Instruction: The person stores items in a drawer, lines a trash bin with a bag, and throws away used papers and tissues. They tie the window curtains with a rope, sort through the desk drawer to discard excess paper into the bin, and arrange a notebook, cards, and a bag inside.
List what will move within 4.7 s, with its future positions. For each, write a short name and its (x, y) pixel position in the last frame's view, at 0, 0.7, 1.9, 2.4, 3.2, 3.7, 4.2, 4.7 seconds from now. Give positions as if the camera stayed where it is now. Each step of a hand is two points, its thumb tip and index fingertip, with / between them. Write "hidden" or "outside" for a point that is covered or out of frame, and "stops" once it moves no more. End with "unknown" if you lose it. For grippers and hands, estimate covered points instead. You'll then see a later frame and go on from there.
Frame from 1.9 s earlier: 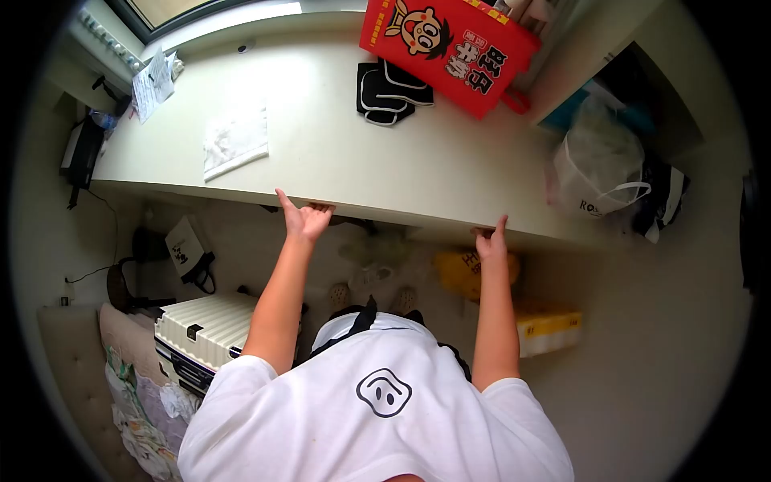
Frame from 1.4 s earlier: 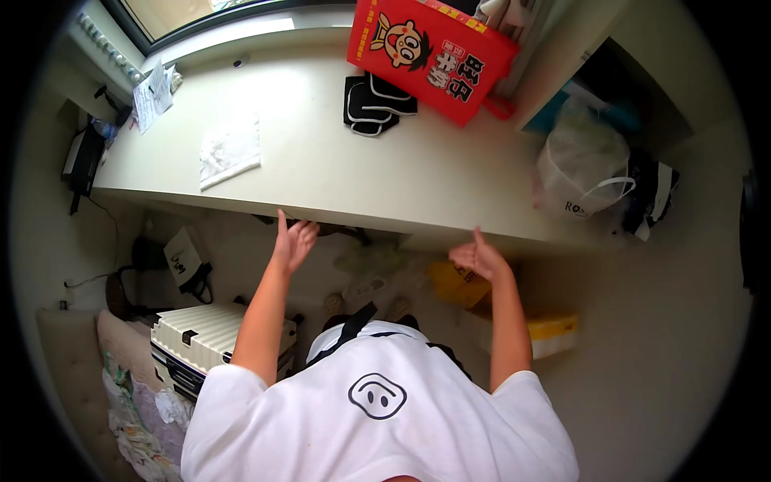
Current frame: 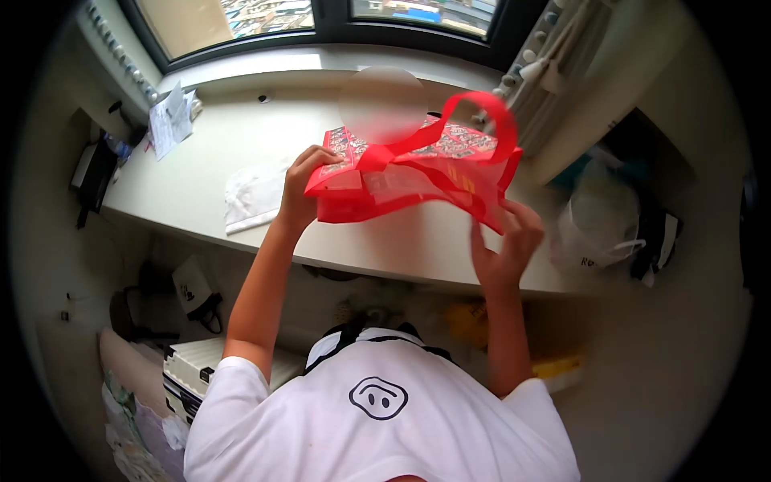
red cartoon gift bag: (412, 178) (163, 111) (188, 114) stops
black knee pad with white trim: (423, 145) (423, 145) (423, 145) (424, 142) (346, 101) (308, 164) (322, 139) (359, 169)
black knee pad with white trim: (398, 163) (398, 163) (398, 163) (398, 163) (393, 157) (390, 153) (384, 142) (363, 179)
left hand: (346, 177)/(339, 162) (140, 152)/(145, 143) (155, 148)/(160, 159) (198, 197)/(191, 197) (283, 146)/(294, 137) (299, 160)/(300, 153) (302, 135)/(310, 129) (345, 165)/(345, 152)
right hand: (479, 220)/(496, 204) (395, 219)/(403, 207) (409, 205)/(421, 198) (428, 155)/(444, 156) (357, 120)/(374, 101) (393, 154)/(426, 154) (364, 144)/(368, 136) (363, 179)/(377, 166)

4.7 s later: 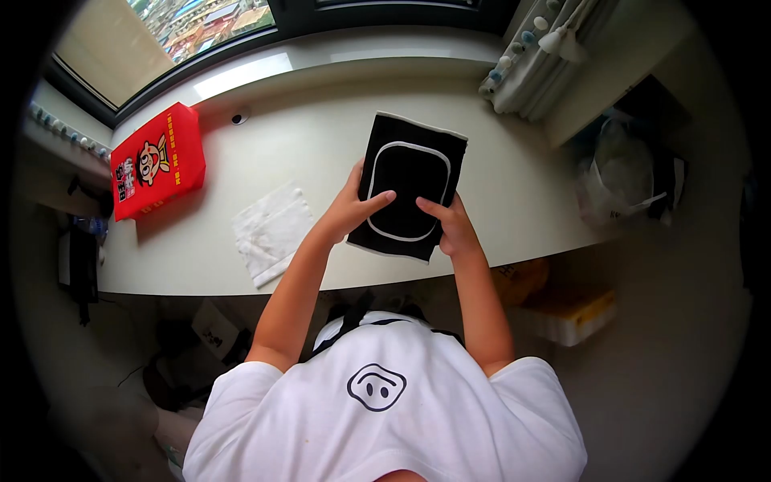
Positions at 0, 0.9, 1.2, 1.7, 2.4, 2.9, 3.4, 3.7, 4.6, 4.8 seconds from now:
black knee pad with white trim: (407, 187) (402, 244) (355, 262) (273, 349) (456, 361) (477, 324) (483, 308) (539, 281) (601, 269) (596, 257)
black knee pad with white trim: (407, 193) (403, 247) (342, 264) (265, 355) (447, 371) (469, 330) (476, 311) (537, 284) (598, 271) (593, 259)
white desk drawer: hidden (548, 268) (548, 268) (548, 268) (585, 250) (618, 274) (614, 279) (605, 282) (629, 288) (626, 286)
left hand: (394, 188)/(381, 168) (384, 247)/(389, 243) (344, 284)/(362, 258) (267, 349)/(278, 337) (454, 367)/(464, 353) (479, 349)/(486, 318) (476, 332)/(487, 309) (539, 296)/(528, 276) (606, 263)/(590, 258) (597, 250)/(585, 251)
right hand: (420, 200)/(423, 177) (542, 273)/(538, 271) (498, 264)/(484, 255) (537, 255)/(522, 249) (561, 246)/(552, 237) (571, 291)/(564, 284) (567, 300)/(560, 294) (561, 309)/(554, 301) (597, 315)/(604, 312) (595, 321)/(603, 318)

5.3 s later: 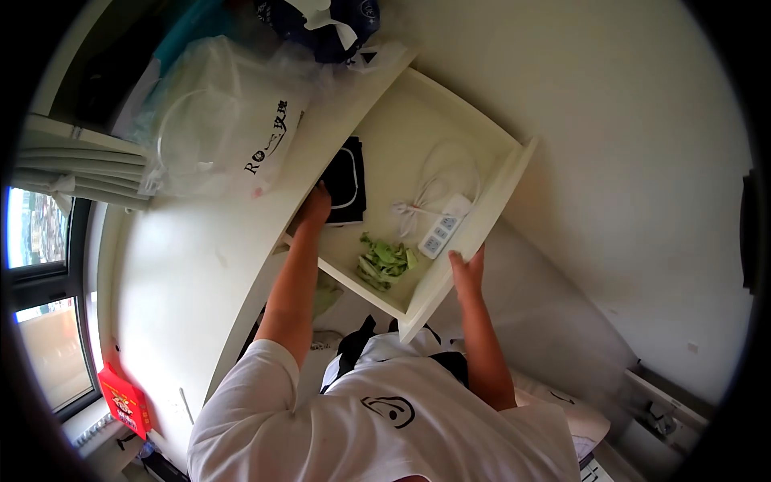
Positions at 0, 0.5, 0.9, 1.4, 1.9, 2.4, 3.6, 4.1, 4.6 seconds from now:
black knee pad with white trim: (345, 181) (341, 196) (335, 218) (323, 225) hidden hidden hidden hidden hidden
black knee pad with white trim: (345, 187) (344, 201) (338, 222) (327, 230) hidden hidden hidden hidden hidden
white desk drawer: (412, 202) (411, 199) (409, 196) (418, 200) (379, 163) (350, 178) (339, 210) stops
left hand: (327, 180)/(306, 171) (353, 192)/(320, 160) (340, 200)/(319, 221) (298, 364)/(293, 372) (325, 418)/(331, 423) (310, 417)/(315, 418) (381, 425)/(382, 421) (330, 426)/(328, 421) (358, 408)/(358, 403)
right hand: (452, 254)/(471, 233) (447, 251)/(466, 232) (444, 251)/(465, 230) (455, 239)/(472, 230) (350, 184)/(384, 180) (270, 245)/(311, 220) (309, 296)/(293, 284) unknown

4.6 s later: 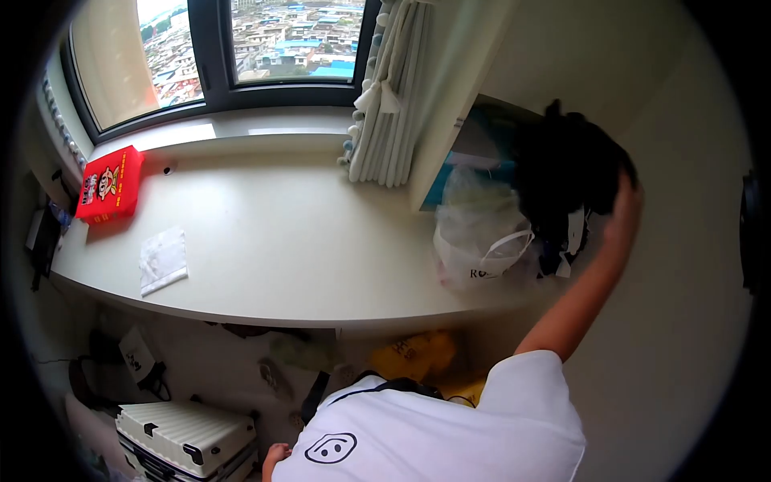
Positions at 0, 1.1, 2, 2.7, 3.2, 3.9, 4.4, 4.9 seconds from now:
black trash bag: (572, 175) (192, 381) (100, 342) (63, 358) (108, 385) (87, 357) (53, 363) hidden
left hand: (285, 445)/(287, 442) (154, 429)/(155, 418) (117, 398)/(105, 398) unknown
right hand: (621, 161)/(616, 159) (172, 309)/(176, 322) (100, 335)/(96, 313) (50, 334)/(51, 326) (100, 365)/(95, 364) (97, 332)/(100, 328) (50, 339)/(54, 339) unknown

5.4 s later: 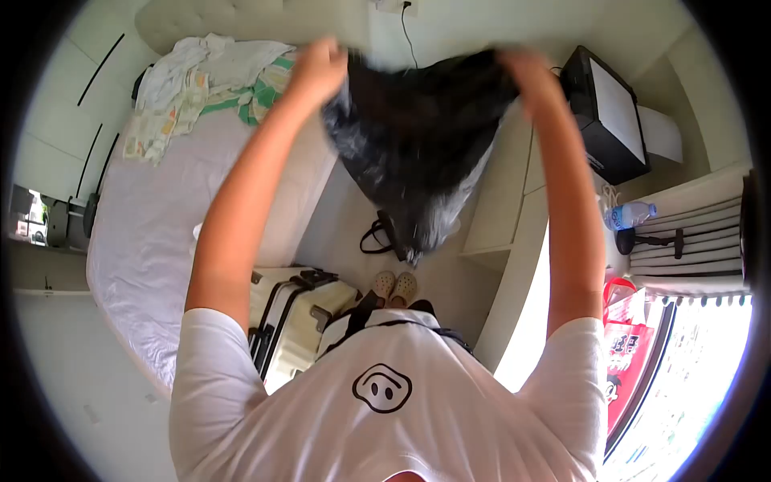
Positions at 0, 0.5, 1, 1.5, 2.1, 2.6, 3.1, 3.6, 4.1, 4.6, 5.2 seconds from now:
black trash bag: (416, 139) (393, 248) outside (425, 149) (444, 103) (463, 18) (363, 66) (456, 111) (450, 132) (443, 151) (451, 133)
left hand: (343, 54)/(334, 59) (371, 265)/(367, 257) outside (401, 180)/(398, 163) (407, 100)/(400, 99) (399, 69)/(398, 61) (370, 102)/(368, 107) (408, 113)/(413, 103) (423, 140)/(426, 134) (422, 144)/(422, 141) (439, 120)/(440, 119)
right hand: (496, 61)/(501, 51) (422, 286)/(420, 279) outside (440, 194)/(442, 173) (483, 107)/(487, 110) (445, 56)/(447, 46) (377, 105)/(377, 102) (432, 148)/(433, 150) (439, 163)/(441, 164) (432, 182)/(433, 182) (462, 139)/(464, 141)

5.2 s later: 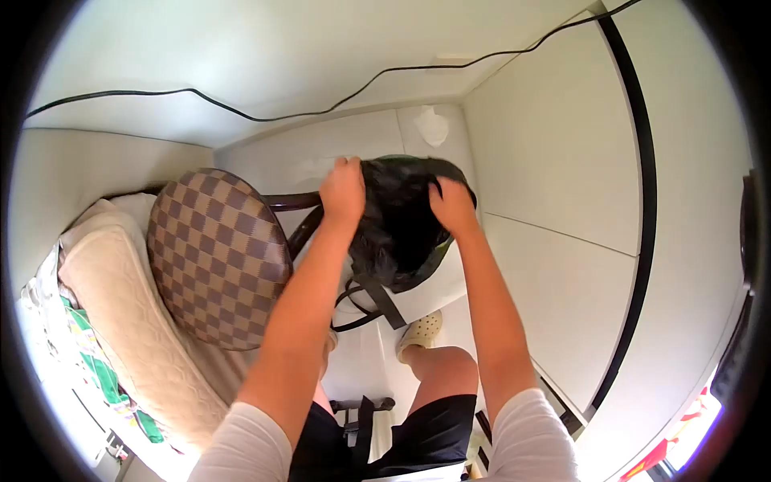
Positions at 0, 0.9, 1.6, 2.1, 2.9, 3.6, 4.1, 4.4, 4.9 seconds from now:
black trash bag: (407, 219) (410, 235) (386, 239) (401, 224) stops
green trash bin: (410, 217) (407, 240) (386, 243) (400, 228) stops
white tote bag with black handles: (428, 287) (428, 287) (428, 287) (428, 287) (438, 304) hidden hidden hidden hidden
left hand: (355, 170)/(354, 163) (341, 246)/(352, 249) (338, 264)/(331, 265) (324, 286)/(322, 281) (358, 348)/(341, 344) (422, 467)/(426, 444) outside unknown
right hand: (433, 186)/(435, 180) (437, 268)/(444, 274) (440, 256)/(435, 248) (441, 287)/(436, 283) (425, 334)/(428, 334) (467, 443)/(478, 432) outside unknown

